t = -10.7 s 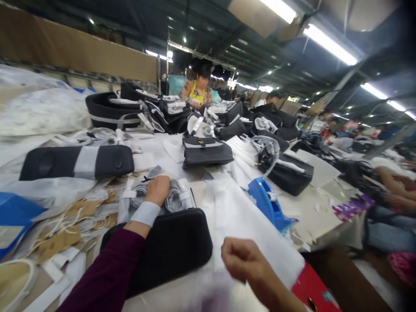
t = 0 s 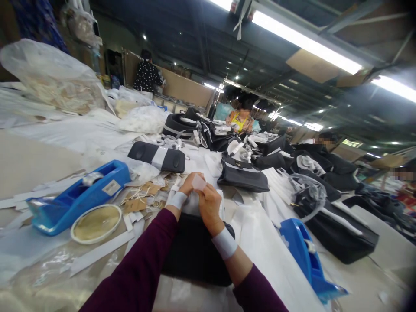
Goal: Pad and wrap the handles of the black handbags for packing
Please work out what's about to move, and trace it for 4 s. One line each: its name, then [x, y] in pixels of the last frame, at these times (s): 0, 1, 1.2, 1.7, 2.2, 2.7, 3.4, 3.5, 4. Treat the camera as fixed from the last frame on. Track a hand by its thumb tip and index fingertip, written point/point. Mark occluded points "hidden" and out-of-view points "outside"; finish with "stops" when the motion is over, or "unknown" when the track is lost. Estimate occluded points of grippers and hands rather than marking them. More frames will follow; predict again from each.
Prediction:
translucent white wrapping strip: [195, 192] [194, 221] [197, 213] [198, 226] [194, 238] [195, 245] [192, 266] [192, 266] [193, 249]
left hand: [206, 174]/[205, 175] [195, 202]/[201, 203] [182, 223]/[194, 212] [194, 233]/[205, 216] [188, 230]/[200, 222] [191, 258]/[202, 242] [191, 260]/[203, 241] unknown
right hand: [199, 188]/[196, 192] [195, 241]/[190, 245] [198, 236]/[192, 239] [206, 242]/[195, 244] [196, 262]/[191, 259] outside/[173, 306] outside outside [198, 225]/[197, 233]

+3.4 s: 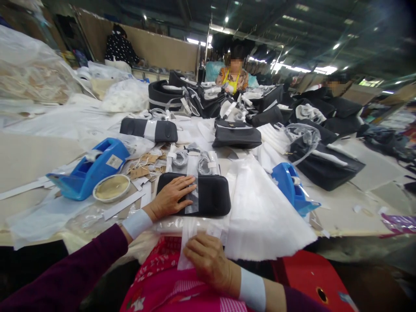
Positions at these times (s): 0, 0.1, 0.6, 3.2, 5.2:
translucent white wrapping strip: [192, 204] [191, 203] [191, 194] hidden hidden
right hand: [188, 256]/[186, 261] [189, 261]/[186, 265] [192, 177]/[192, 182] [320, 202]/[317, 207] [311, 189]/[311, 187]

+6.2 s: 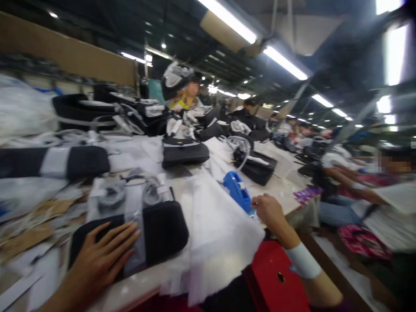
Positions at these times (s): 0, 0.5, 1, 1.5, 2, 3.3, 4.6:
translucent white wrapping strip: [135, 230] [134, 246] [134, 249] [133, 245] [130, 246] [131, 240] [131, 240]
piece of clear tape: [252, 205] [122, 220] [122, 226] [131, 215] hidden hidden hidden
brown hang tag with string: hidden hidden hidden hidden hidden [37, 151] [119, 188]
left hand: [134, 249]/[146, 235] [127, 251]/[137, 237] [128, 251]/[137, 236] [128, 252]/[135, 236] [121, 259]/[133, 236] [54, 169]/[55, 176] [126, 151]/[115, 162]
right hand: [254, 204]/[252, 211] [128, 216]/[131, 220] [115, 222]/[124, 221] [128, 217]/[130, 203] [68, 201]/[61, 205] [62, 155]/[56, 149] [131, 188]/[107, 164]

